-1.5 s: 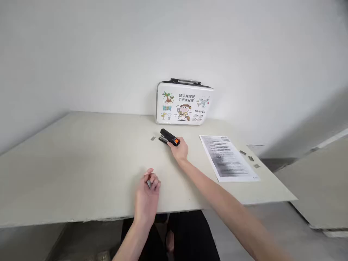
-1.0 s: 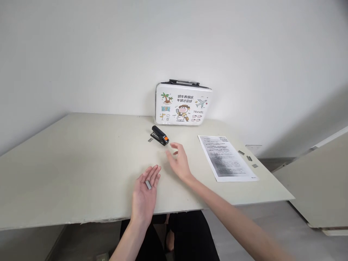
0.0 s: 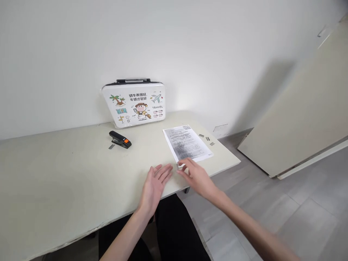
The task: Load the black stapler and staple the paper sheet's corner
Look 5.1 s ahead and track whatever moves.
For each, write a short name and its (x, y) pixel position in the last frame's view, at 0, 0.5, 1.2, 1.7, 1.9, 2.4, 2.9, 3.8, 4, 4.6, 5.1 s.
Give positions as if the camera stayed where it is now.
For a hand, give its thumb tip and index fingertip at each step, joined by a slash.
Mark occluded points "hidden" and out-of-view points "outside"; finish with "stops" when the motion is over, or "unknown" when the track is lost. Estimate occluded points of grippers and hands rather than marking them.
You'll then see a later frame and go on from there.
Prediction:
printed paper sheet: (186, 144) (186, 144) (186, 144) (186, 146) (186, 147) (184, 148) (167, 169) (102, 209) (102, 204) (103, 200) (101, 197)
silver staple strip: (179, 166) (221, 146) (215, 150) stops
left hand: (154, 166)/(162, 165) (126, 178)/(128, 172) (114, 186)/(112, 175) (89, 189)/(97, 187) (89, 189)/(96, 187) (87, 189)/(95, 186) (90, 189)/(98, 188) (103, 198)/(106, 182) (99, 194)/(104, 178) (79, 189)/(81, 177) (85, 191)/(83, 178)
right hand: (179, 170)/(178, 166) (218, 148)/(220, 147) (198, 154)/(196, 148) (184, 158)/(183, 150) (186, 157)/(184, 150) (186, 157)/(182, 153) (170, 178)/(166, 173) (122, 220)/(115, 206) (155, 184)/(150, 177) (162, 176)/(158, 176) (152, 168)/(150, 164)

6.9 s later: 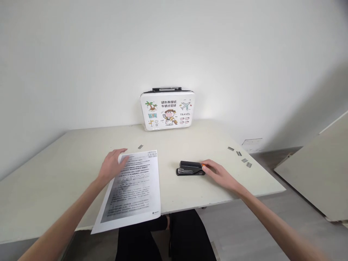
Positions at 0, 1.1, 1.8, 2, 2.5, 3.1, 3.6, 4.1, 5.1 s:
silver staple strip: (140, 146) (140, 146) (152, 153) (156, 156) (167, 163) (173, 169) (173, 169) hidden hidden
left hand: (127, 156)/(126, 150) (183, 170)/(179, 169) (143, 145)/(140, 144) (145, 143)/(145, 144) (169, 166)/(170, 163) (173, 169)/(173, 170) (175, 170)/(174, 171) (177, 181)/(176, 180) (143, 147)/(142, 148)
right hand: (203, 167)/(198, 167) (201, 164)/(198, 167) (195, 169)/(197, 166) (195, 169)/(197, 166) (195, 169)/(198, 166) (196, 169)/(198, 166) (196, 169)/(198, 165) (197, 173)/(196, 167) (195, 174)/(195, 168)

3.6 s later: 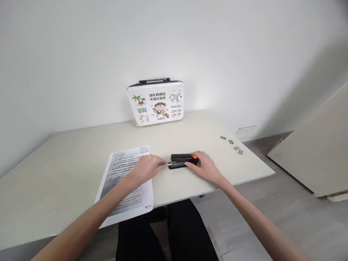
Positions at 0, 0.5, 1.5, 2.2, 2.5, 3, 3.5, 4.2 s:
black stapler with orange button: (184, 160) (182, 165) (181, 165) (180, 166) (180, 166) (182, 164) (182, 164) (173, 165)
printed paper sheet: (125, 183) (125, 183) (125, 186) (130, 205) (135, 210) (149, 215) (148, 208) (156, 203)
left hand: (165, 165)/(165, 166) (168, 176)/(167, 175) (133, 145)/(133, 146) (143, 155)/(140, 160) (150, 160)/(144, 163) (158, 161)/(153, 165) (153, 195)/(161, 180) (164, 193)/(170, 177)
right hand: (186, 162)/(189, 158) (187, 166)/(187, 160) (185, 167)/(186, 161) (186, 167)/(186, 162) (185, 167)/(186, 162) (186, 167)/(186, 162) (186, 165)/(186, 162) (166, 152)/(168, 160)

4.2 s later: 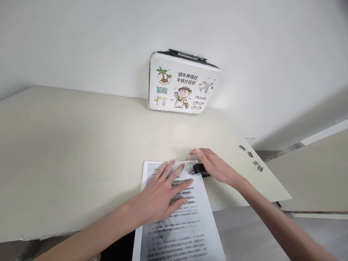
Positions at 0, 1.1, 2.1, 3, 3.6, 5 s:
black stapler with orange button: (201, 169) (195, 169) (193, 171) (194, 169) (211, 173) (234, 157)
printed paper sheet: (175, 212) (173, 207) (172, 203) (175, 210) (151, 201) (236, 150)
left hand: (187, 202)/(195, 182) (188, 201)/(193, 182) (188, 200)/(193, 181) (186, 199)/(193, 179) (156, 172)/(164, 161) (208, 149)/(208, 142)
right hand: (197, 151)/(190, 158) (192, 152)/(186, 159) (192, 155)/(185, 153) (193, 155)/(185, 153) (213, 177)/(213, 170) (237, 163)/(240, 156)

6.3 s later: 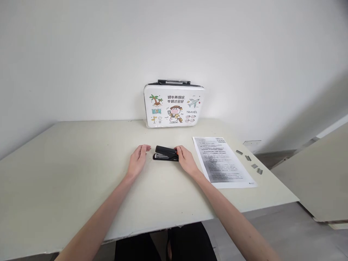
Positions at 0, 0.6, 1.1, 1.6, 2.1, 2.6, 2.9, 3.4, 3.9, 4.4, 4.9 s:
black stapler with orange button: (166, 153) (167, 153) (161, 154) (160, 155) (171, 148) (171, 149) (169, 146) (147, 140) (147, 135) stops
silver staple strip: hidden hidden hidden (147, 155) (150, 159) (153, 162) (145, 160) (144, 161) (150, 162) hidden hidden
left hand: (145, 145)/(151, 149) (143, 144)/(146, 147) (140, 149)/(150, 148) (143, 150)/(151, 147) (151, 150)/(149, 141) (156, 153)/(156, 146) (145, 151)/(146, 149) (140, 153)/(145, 149) (147, 151)/(156, 150) (156, 147)/(166, 151) (158, 149)/(164, 152)
right hand: (178, 147)/(174, 153) (169, 158)/(171, 153) (173, 158)/(165, 159) (171, 158)/(165, 162) (176, 153)/(176, 151) (174, 153)/(178, 150) (169, 150)/(175, 148) (148, 143)/(152, 138) (153, 166)/(151, 162) (208, 157)/(206, 158) (248, 157)/(249, 158)

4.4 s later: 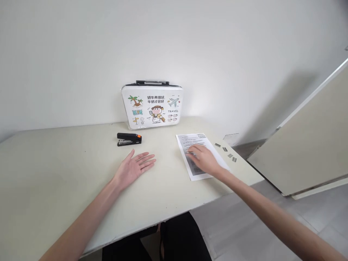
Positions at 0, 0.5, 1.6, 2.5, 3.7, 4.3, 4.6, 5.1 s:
printed paper sheet: (200, 154) (200, 154) (200, 154) (198, 155) (131, 198) (123, 201) (124, 205) (125, 207)
bunch of silver staple strips: (225, 149) (225, 149) (225, 149) (225, 149) (225, 149) (222, 147) (205, 143) (160, 143)
left hand: (138, 150)/(148, 153) (140, 152)/(146, 154) (140, 154)/(144, 154) (145, 157)/(149, 158) (132, 172)/(134, 159) (127, 175)/(129, 162) stops
right hand: (189, 154)/(187, 155) (225, 150)/(226, 151) (194, 182)/(191, 171) (204, 154)/(203, 146) (185, 184)/(186, 165) (217, 149)/(226, 143) (202, 144)/(204, 139) (158, 145)/(157, 142)

